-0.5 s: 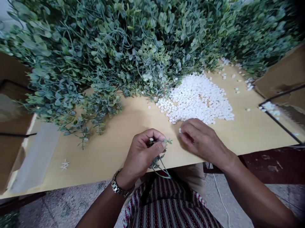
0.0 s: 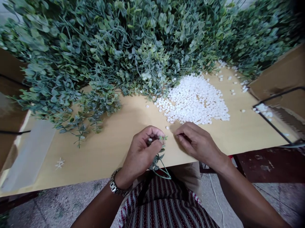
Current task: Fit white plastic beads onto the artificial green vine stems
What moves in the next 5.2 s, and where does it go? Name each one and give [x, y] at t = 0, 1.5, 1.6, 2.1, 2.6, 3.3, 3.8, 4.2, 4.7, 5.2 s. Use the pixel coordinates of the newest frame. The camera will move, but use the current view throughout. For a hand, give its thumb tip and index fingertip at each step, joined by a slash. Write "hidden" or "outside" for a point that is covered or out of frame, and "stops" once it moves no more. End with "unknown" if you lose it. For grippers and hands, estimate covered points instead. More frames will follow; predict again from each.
green artificial vine sprig: [158, 158] [161, 148] [161, 148] [163, 149] [163, 150] [163, 148] [164, 151] [164, 153] stops
white plastic bead: hidden [170, 140] [171, 141] [173, 145] [173, 147] [177, 146] [180, 151] [180, 152] [179, 154] [177, 152]
left hand: [165, 140]/[164, 140] [166, 145]/[168, 152] [166, 144]/[169, 151] [171, 148]/[176, 151] [174, 148]/[176, 154] [170, 147]/[175, 151] [173, 149]/[176, 157] [172, 151]/[177, 159] [170, 152]/[176, 160] [169, 150]/[174, 160]
right hand: [180, 136]/[177, 137] [173, 144]/[173, 143] [174, 143]/[174, 143] [174, 146]/[174, 144] [175, 147]/[173, 148] [176, 147]/[176, 147] [180, 149]/[179, 150] [179, 150]/[179, 150] [178, 152]/[178, 154] [176, 150]/[175, 152]

